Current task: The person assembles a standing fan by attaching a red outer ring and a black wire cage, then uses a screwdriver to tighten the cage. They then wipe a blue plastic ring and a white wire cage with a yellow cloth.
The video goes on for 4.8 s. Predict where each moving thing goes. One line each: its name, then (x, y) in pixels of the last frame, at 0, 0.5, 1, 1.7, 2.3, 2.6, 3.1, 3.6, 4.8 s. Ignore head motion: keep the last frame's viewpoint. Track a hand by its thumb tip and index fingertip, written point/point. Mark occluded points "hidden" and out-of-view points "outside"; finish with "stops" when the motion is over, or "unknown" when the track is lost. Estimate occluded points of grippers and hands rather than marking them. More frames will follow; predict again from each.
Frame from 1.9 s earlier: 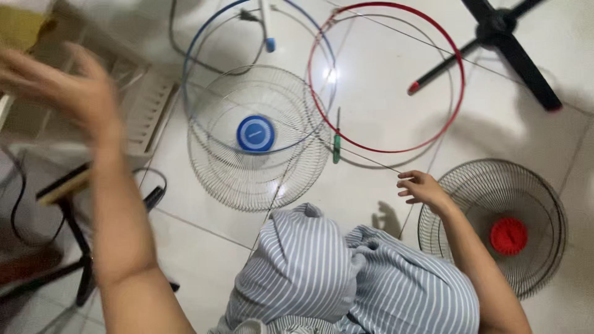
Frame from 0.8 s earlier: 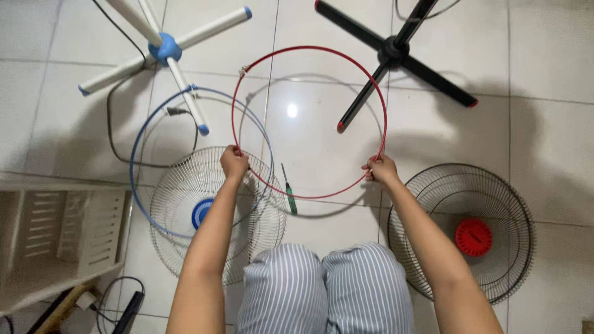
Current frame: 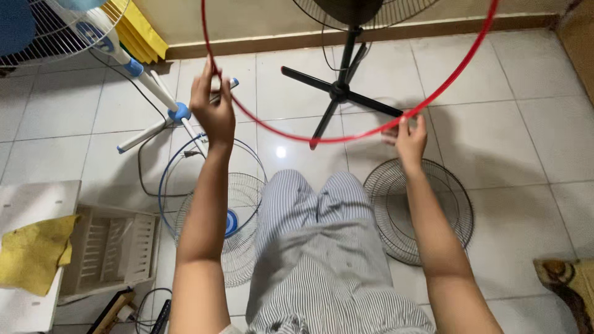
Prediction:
red plastic fan ring: (348, 23) outside outside outside outside outside outside outside outside
left hand: (226, 80)/(211, 60) (265, 0)/outside outside outside outside outside outside outside outside
right hand: (403, 119)/(405, 115) (425, 85)/(425, 84) (425, 54)/(426, 52) (436, 29)/(437, 30) (436, 29)/(438, 30) (444, 20)/(451, 18) outside outside outside

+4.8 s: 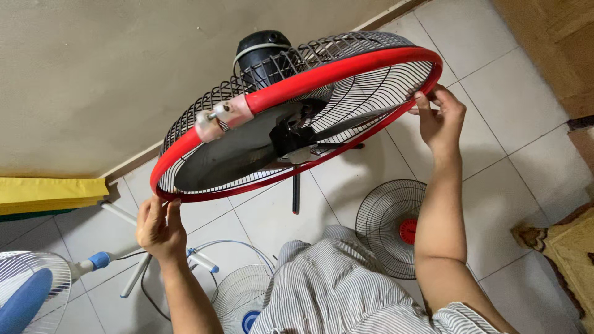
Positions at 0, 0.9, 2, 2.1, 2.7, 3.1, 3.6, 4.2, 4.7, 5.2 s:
red plastic fan ring: (297, 124) (306, 119) (336, 113) (339, 110) (342, 114) (346, 111) (346, 125) (342, 112) (342, 111) (318, 117)
left hand: (175, 200)/(160, 191) (179, 196)/(158, 185) (194, 192)/(183, 181) (194, 192)/(183, 181) (196, 194)/(183, 182) (199, 193)/(186, 181) (200, 195)/(190, 183) (197, 194)/(183, 182) (188, 190)/(180, 180) (183, 190)/(176, 181)
right hand: (418, 92)/(417, 84) (402, 116)/(408, 100) (351, 151)/(354, 142) (343, 156)/(347, 150) (319, 166)/(322, 152) (309, 173)/(307, 163) (304, 174)/(302, 168) (307, 171)/(302, 168) (332, 165)/(336, 155) (374, 136)/(373, 127)

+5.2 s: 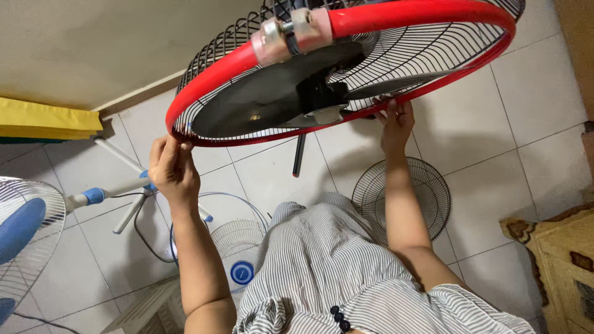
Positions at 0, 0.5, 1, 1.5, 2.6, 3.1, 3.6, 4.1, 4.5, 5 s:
left hand: (187, 141)/(180, 129) (187, 141)/(180, 129) (185, 143)/(178, 132) (184, 141)/(178, 130) (184, 142)/(178, 131) (187, 144)/(180, 134) (175, 130)/(163, 109) (242, 66)/(220, 37) (228, 88)/(189, 50) (174, 125)/(167, 118)
right hand: (394, 100)/(393, 90) (393, 98)/(390, 90) (396, 97)/(390, 90) (402, 88)/(394, 97) (482, 38)/(495, 27) (505, 20)/(513, 2) (496, 25)/(509, 6) (480, 23)/(490, 1) (479, 37)/outside (477, 50)/(488, 43)

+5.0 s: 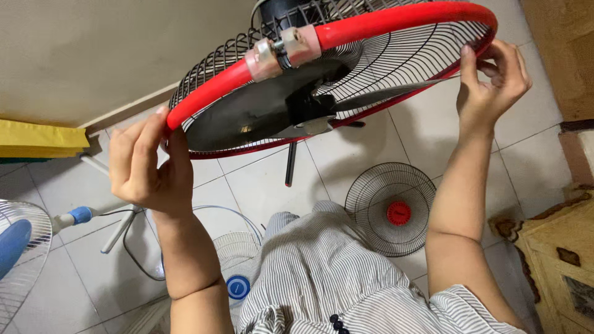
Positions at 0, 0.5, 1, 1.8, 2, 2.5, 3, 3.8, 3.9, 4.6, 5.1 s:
red plastic fan ring: (329, 80) (347, 78) (370, 74) (370, 86) (276, 44) stops
black wire cage with red hub: (394, 210) (394, 210) (394, 210) (394, 210) (394, 210) (388, 172) (371, 172) (379, 165) (378, 157) (332, 111) (303, 88)
left hand: (167, 120)/(160, 111) (178, 145)/(158, 139) (192, 140)/(180, 136) (252, 136)/(248, 137) (276, 141)/(273, 142) (318, 158)/(315, 158) (334, 165)/(320, 165) (336, 153)/(332, 155) (329, 148)/(326, 148) (256, 132)/(254, 127) (192, 114)/(178, 95)
right hand: (467, 49)/(477, 41) (429, 86)/(439, 74) (444, 94)/(445, 92) (409, 129)/(411, 127) (403, 168)/(403, 177) (412, 201)/(417, 211) (413, 195)/(414, 202) (416, 194)/(407, 199) (417, 189)/(410, 193) (396, 138)/(399, 131) (403, 83)/(415, 69)

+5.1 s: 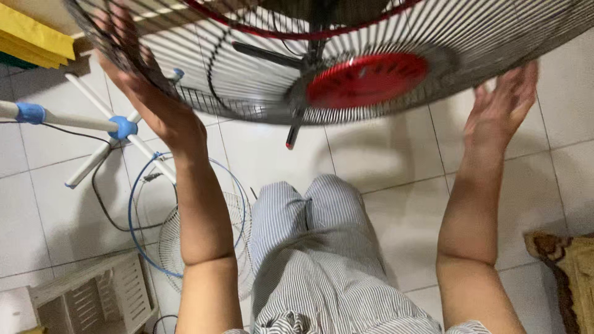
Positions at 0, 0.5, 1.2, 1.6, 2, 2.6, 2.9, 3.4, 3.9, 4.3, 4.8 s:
red plastic fan ring: (306, 9) (306, 9) (306, 9) (306, 9) (306, 9) (306, 9) (306, 9) (306, 9) (306, 9) (306, 9) outside
black wire cage with red hub: (357, 56) outside outside outside outside outside outside outside outside outside outside
left hand: (139, 89)/(119, 52) outside outside outside outside outside outside outside outside outside outside
right hand: (512, 76)/(532, 53) outside outside outside outside outside outside outside outside outside (507, 74)/(536, 29)

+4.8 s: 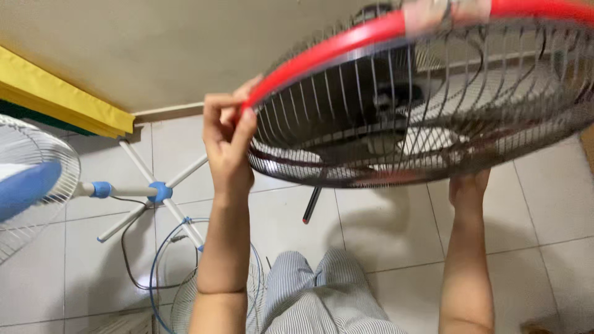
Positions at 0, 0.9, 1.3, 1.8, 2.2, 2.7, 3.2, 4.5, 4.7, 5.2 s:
red plastic fan ring: (418, 79) (446, 146) (443, 148) (451, 146) (446, 139) (438, 137) (440, 140) (415, 148) stops
black wire cage with red hub: (418, 111) (435, 172) (437, 173) (445, 168) (442, 162) (437, 160) (434, 162) (406, 167) stops
left hand: (251, 110)/(242, 99) (285, 174)/(285, 131) (289, 173)/(293, 145) (293, 159)/(295, 139) (298, 152)/(294, 138) (292, 149)/(290, 133) (305, 161)/(292, 136) (396, 134)/(380, 113) (399, 131)/(383, 111) (404, 121)/(383, 107)
right hand: (469, 166)/(487, 137) (467, 194)/(477, 179) (471, 193)/(480, 178) (452, 201)/(459, 184) (414, 204)/(394, 186) (410, 208)/(394, 192) (404, 209)/(390, 197) (388, 206)/(377, 186) stops

